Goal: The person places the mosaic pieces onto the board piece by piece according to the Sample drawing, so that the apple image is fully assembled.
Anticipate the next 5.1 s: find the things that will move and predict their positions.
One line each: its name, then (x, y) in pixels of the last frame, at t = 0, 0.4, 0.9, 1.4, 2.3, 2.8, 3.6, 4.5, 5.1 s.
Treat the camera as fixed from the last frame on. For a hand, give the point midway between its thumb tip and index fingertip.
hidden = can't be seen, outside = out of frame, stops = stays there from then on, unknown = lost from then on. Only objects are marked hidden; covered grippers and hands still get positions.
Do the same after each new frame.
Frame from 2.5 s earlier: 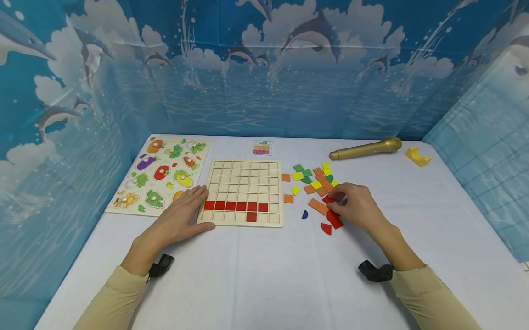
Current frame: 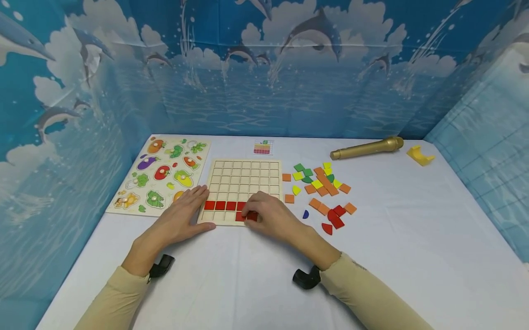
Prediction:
red square tile: (339, 211) (339, 211) (339, 211) (339, 210) (300, 206) (254, 208) (229, 215) stops
right hand: (253, 219) (282, 211) (328, 209) (344, 213) (304, 208) (257, 210) (234, 218) (289, 216) (335, 218)

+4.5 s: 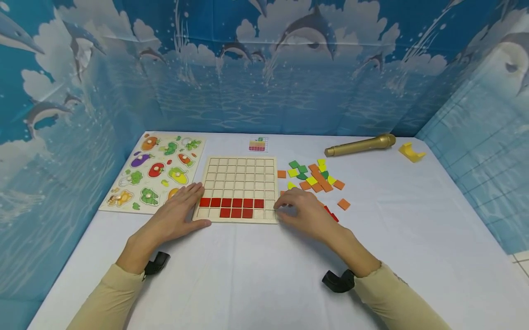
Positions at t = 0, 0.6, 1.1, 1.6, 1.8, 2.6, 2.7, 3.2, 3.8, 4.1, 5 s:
red square tile: (335, 218) (333, 218) (332, 218) (337, 217) (330, 213) (273, 202) (267, 203) (244, 207) (219, 214) (215, 216) (214, 214)
right hand: (284, 212) (329, 214) (336, 217) (339, 218) (332, 215) (277, 204) (271, 204) (246, 209) (221, 216) (219, 218) (281, 210)

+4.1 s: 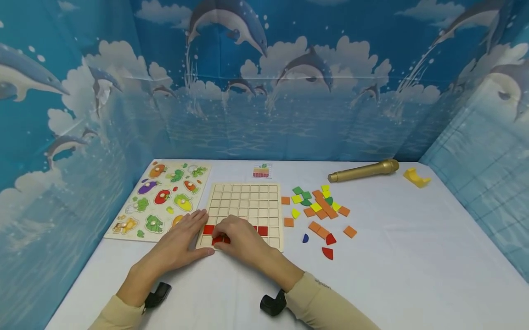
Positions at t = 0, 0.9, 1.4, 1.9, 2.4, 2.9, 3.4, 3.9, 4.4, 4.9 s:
red quarter-circle tile: (331, 239) (331, 239) (331, 239) (331, 235) (335, 236) (336, 238) (323, 229) (281, 224) (235, 231) (212, 236)
right hand: (222, 243) (285, 234) (324, 232) (333, 236) (337, 237) (341, 240) (327, 231) (286, 226) (242, 233) (219, 237)

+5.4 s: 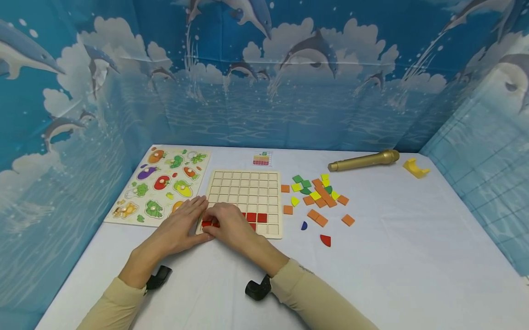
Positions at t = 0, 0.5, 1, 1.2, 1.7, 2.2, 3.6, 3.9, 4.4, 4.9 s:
red quarter-circle tile: (326, 240) (326, 240) (326, 240) (326, 240) (326, 240) (326, 240) (326, 242) (330, 240) (317, 229) (294, 220)
right hand: (213, 226) (216, 229) (240, 224) (255, 224) (296, 221) (327, 233) (332, 244) (332, 244) (319, 234) (295, 225)

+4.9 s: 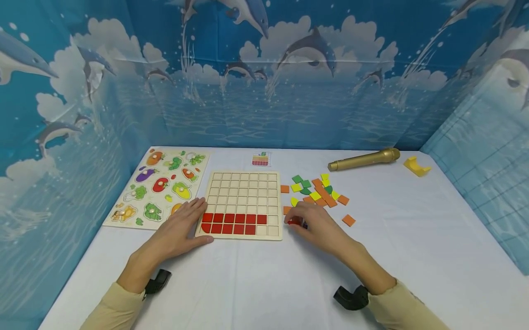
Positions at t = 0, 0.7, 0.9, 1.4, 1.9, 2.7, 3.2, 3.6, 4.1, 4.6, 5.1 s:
red quarter-circle tile: (293, 221) (264, 226) (265, 226) (262, 230) stops
orange square tile: (313, 215) (313, 215) (313, 215) (313, 215) (313, 215) (313, 215) (312, 215) (307, 214) (283, 207) (254, 208) (251, 210)
right hand: (295, 227) (270, 224) (269, 226) (270, 229) (269, 230) (318, 216) (321, 216) (316, 215) (291, 209) (264, 208) (261, 209)

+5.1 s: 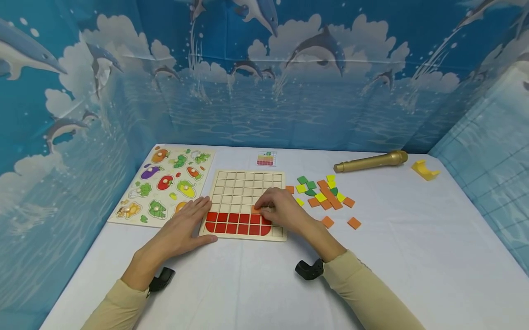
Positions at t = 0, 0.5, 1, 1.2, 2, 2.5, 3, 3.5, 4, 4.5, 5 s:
orange square tile: (313, 202) (313, 202) (313, 202) (313, 202) (310, 205) (299, 202) (273, 199) (267, 201) stops
right hand: (265, 210) (278, 209) (310, 205) (318, 204) (316, 207) (305, 202) (280, 200) (273, 202) (290, 197) (319, 184) (326, 183)

